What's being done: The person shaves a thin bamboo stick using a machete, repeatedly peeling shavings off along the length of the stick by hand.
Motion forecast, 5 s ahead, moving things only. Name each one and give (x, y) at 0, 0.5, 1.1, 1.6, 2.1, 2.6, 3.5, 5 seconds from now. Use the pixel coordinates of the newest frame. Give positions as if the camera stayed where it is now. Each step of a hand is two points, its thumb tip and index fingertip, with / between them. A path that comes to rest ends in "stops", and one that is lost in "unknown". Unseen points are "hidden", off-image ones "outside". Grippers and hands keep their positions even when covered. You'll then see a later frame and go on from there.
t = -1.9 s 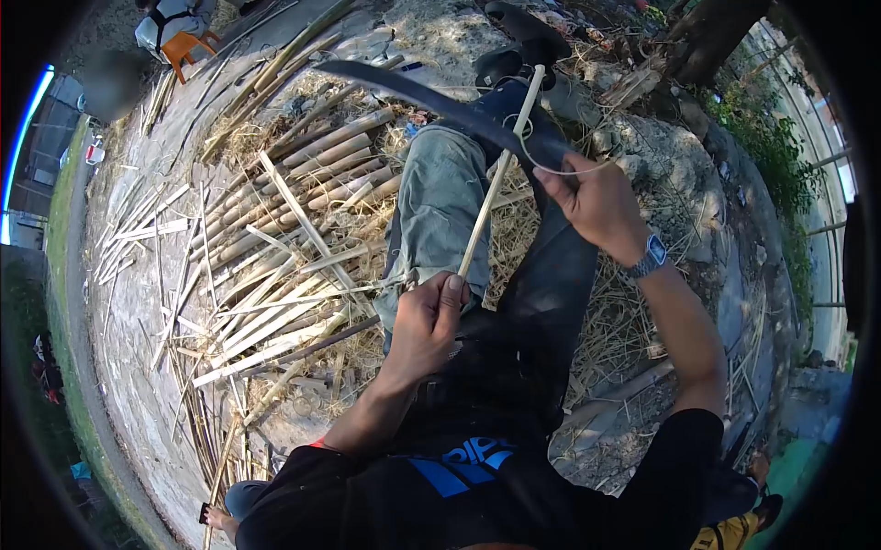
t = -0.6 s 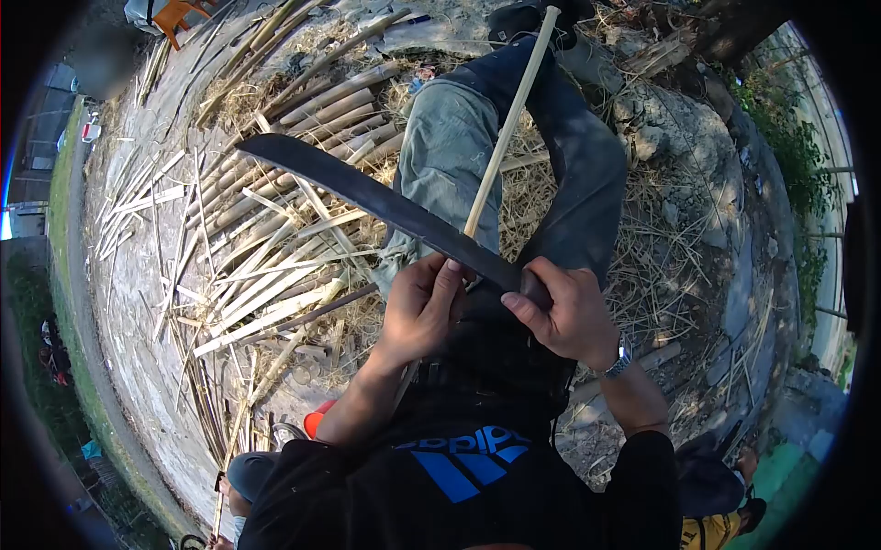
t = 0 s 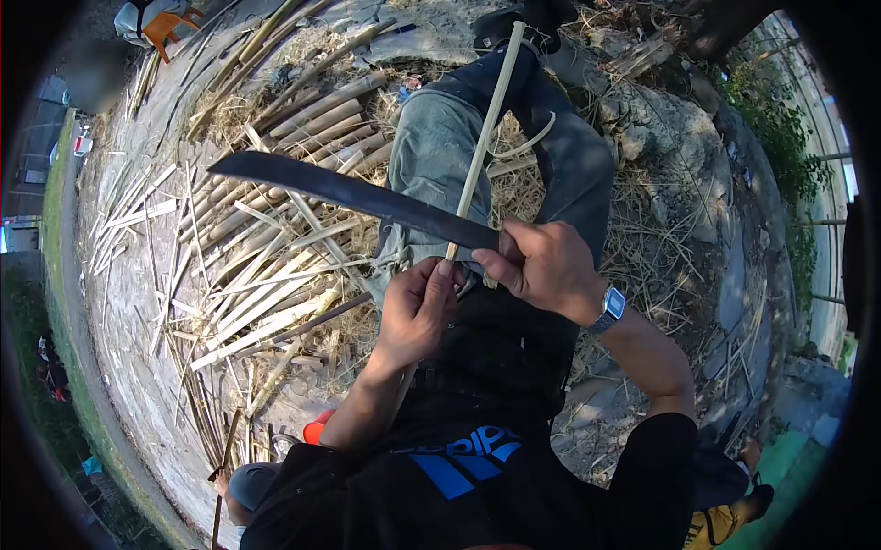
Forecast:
dark-bladed machete: (379, 201) (629, 27) (528, 72) (416, 204) (591, 78) (637, 129) (679, 209) (665, 115)
thin pale bamboo stick: (458, 227) (443, 216) (94, 200) (473, 265) (459, 290) (98, 194) (461, 227) (492, 222)
left hand: (443, 260)/(460, 279) (426, 264)/(446, 284) (85, 192)/(117, 162) (468, 281)/(481, 256) (441, 321)/(458, 307) unknown
right hand: (476, 254)/(515, 249) (643, 84)/(627, 122) (500, 243)/(504, 243) (506, 282)/(543, 283) (620, 166)/(631, 196) (575, 233)/(582, 256) (612, 196)/(623, 205) (598, 201)/(610, 213)

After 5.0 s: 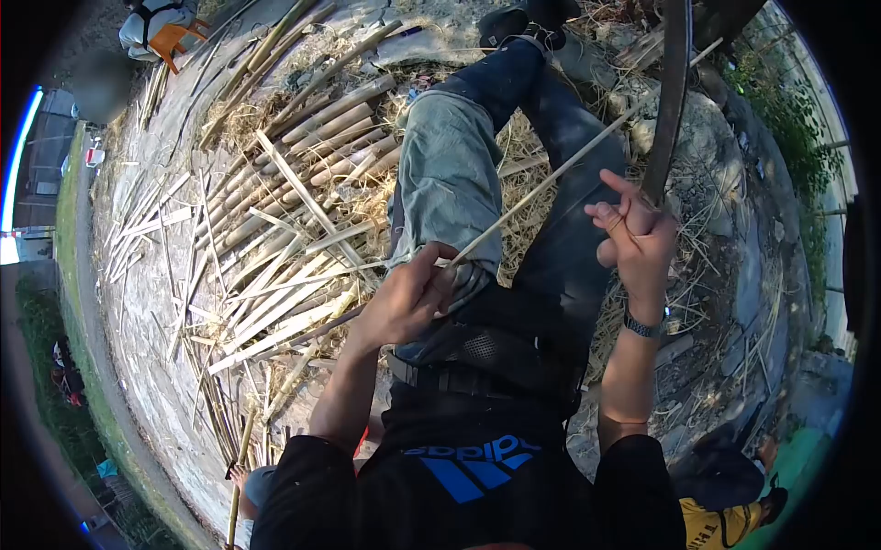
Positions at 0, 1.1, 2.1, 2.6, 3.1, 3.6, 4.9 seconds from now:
dark-bladed machete: (670, 103) (390, 203) (426, 153) (686, 33) (371, 213) (388, 224) (634, 44)
thin pale bamboo stick: (502, 220) (466, 178) (475, 144) (381, 154) (497, 160) (491, 146) (448, 168)
left hand: (448, 272)/(456, 259) (435, 241)/(444, 261) (398, 283)/(405, 301) (327, 293)/(341, 315) (447, 247)/(463, 262) (445, 252)/(455, 269) (254, 208)/(241, 207)
right hand: (608, 194)/(620, 206) (487, 227)/(528, 213) (514, 163)/(545, 146) (699, 91)/(687, 121) (473, 276)/(511, 260) (490, 237)/(533, 231) (678, 151)/(693, 117)

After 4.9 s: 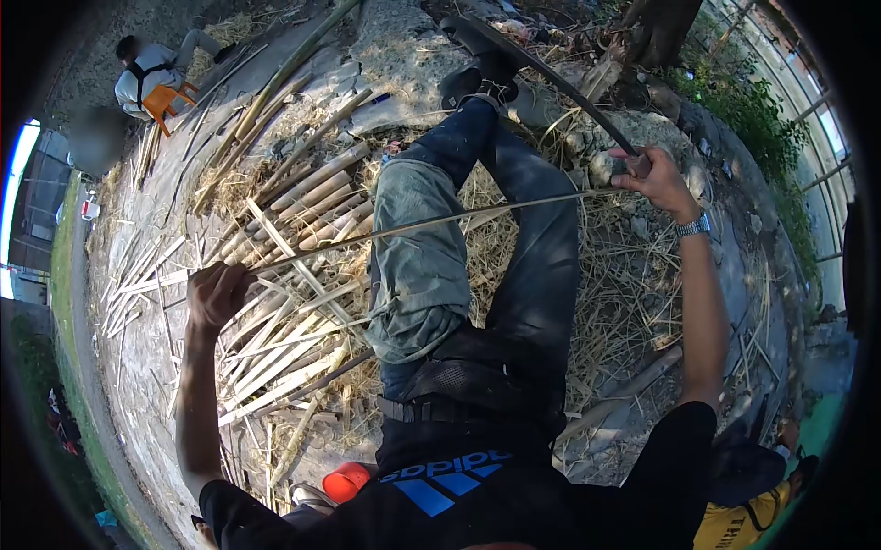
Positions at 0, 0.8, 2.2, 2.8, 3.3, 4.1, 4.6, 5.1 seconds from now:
dark-bladed machete: (564, 87) (580, 102) (443, 142) (582, 117) (385, 258) (399, 180) (415, 155) (376, 229)
thin pale bamboo stick: (406, 227) (382, 223) (452, 286) (483, 294) (454, 251) (444, 247) (451, 243) (454, 221)
left hand: (252, 268)/(242, 267) (255, 249)/(250, 242) (438, 333)/(442, 299) (474, 301)/(489, 294) (448, 251)/(453, 246) (437, 254)/(449, 269) (435, 256)/(441, 280) (430, 253)/(438, 276)
right hand: (616, 176)/(629, 140) (600, 207)/(626, 199) (518, 212)/(545, 221) (525, 199)/(542, 204) (472, 299)/(509, 290) (475, 231)/(514, 232) (498, 204)/(534, 205) (480, 231)/(520, 225)

